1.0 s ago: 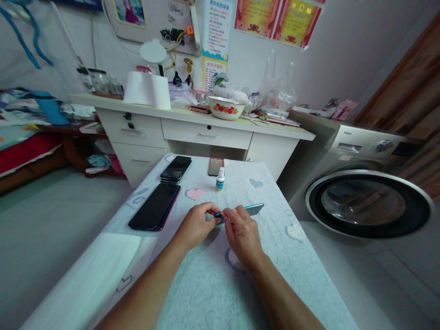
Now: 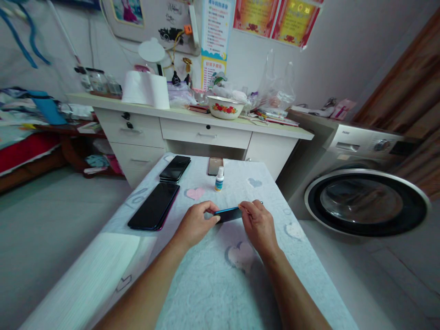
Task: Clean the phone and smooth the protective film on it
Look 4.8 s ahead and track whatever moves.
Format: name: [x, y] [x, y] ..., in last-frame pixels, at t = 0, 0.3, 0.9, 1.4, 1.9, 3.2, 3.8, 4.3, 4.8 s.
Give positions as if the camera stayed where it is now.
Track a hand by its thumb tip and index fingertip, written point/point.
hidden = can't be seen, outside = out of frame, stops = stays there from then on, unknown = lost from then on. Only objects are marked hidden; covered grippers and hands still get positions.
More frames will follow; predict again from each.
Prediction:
right hand: [244, 208]/[239, 206] [250, 205]/[245, 204] [249, 206]/[245, 204] [234, 213]/[229, 211] [226, 221]/[219, 217] [228, 218]/[221, 215] [233, 217]/[225, 214] [228, 219]/[221, 215] [233, 215]/[226, 213]

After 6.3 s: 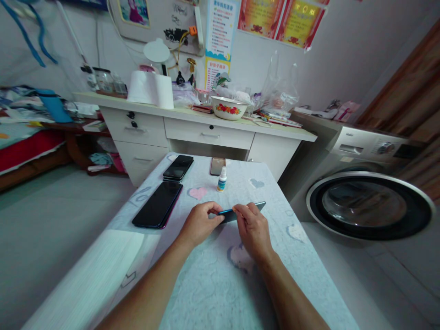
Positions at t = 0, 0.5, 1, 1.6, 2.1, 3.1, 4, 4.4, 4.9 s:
right hand: [240, 213]/[233, 210] [244, 210]/[238, 207] [243, 210]/[237, 207] [242, 211]/[236, 208] [249, 207]/[244, 204] [250, 208]/[244, 204] [249, 207]/[244, 204] [252, 206]/[247, 203] [241, 211]/[235, 207]

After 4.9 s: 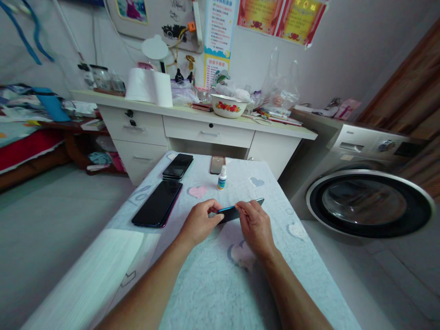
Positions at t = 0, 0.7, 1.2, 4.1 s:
right hand: [242, 209]/[235, 206] [258, 202]/[253, 200] [261, 200]/[257, 198] [261, 203]/[258, 207]

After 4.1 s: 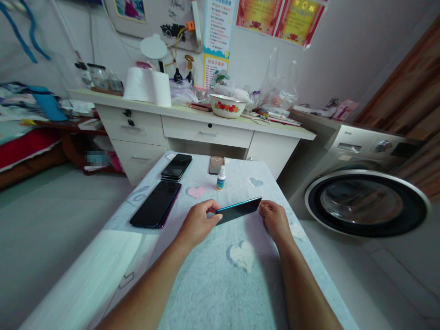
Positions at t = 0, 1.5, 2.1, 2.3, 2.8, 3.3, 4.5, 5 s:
blue smartphone: [238, 211] [241, 218] [240, 222] [239, 222] stops
left hand: [220, 216]/[221, 214] [215, 232]/[223, 228] [214, 237]/[223, 236] [215, 239]/[223, 238] [228, 246]/[227, 212] [232, 220]/[227, 216] [219, 211]/[223, 213] [220, 211]/[224, 213]
right hand: [260, 204]/[257, 207] [264, 201]/[261, 204] [260, 204]/[257, 206] [257, 205]/[254, 206] [254, 201]/[251, 202] [251, 209]/[246, 211] [244, 212]/[240, 216] [240, 212]/[236, 215]

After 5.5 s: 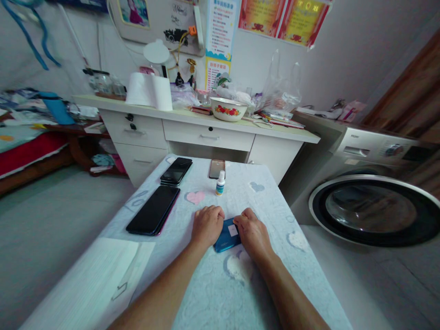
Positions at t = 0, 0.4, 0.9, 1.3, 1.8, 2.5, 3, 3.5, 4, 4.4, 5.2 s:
left hand: [220, 216]/[223, 219] [236, 246]/[230, 218] [230, 248]/[229, 223] [230, 248]/[229, 224] [219, 209]/[220, 216] [218, 211]/[219, 217] stops
right hand: [237, 220]/[234, 223] [247, 215]/[243, 217] [245, 217]/[240, 218] [241, 220]/[237, 224] [235, 226]/[231, 229] [237, 226]/[234, 231] [236, 225]/[232, 229] [238, 226]/[232, 227] [237, 228]/[232, 228] [237, 228]/[232, 229] [234, 224]/[231, 227]

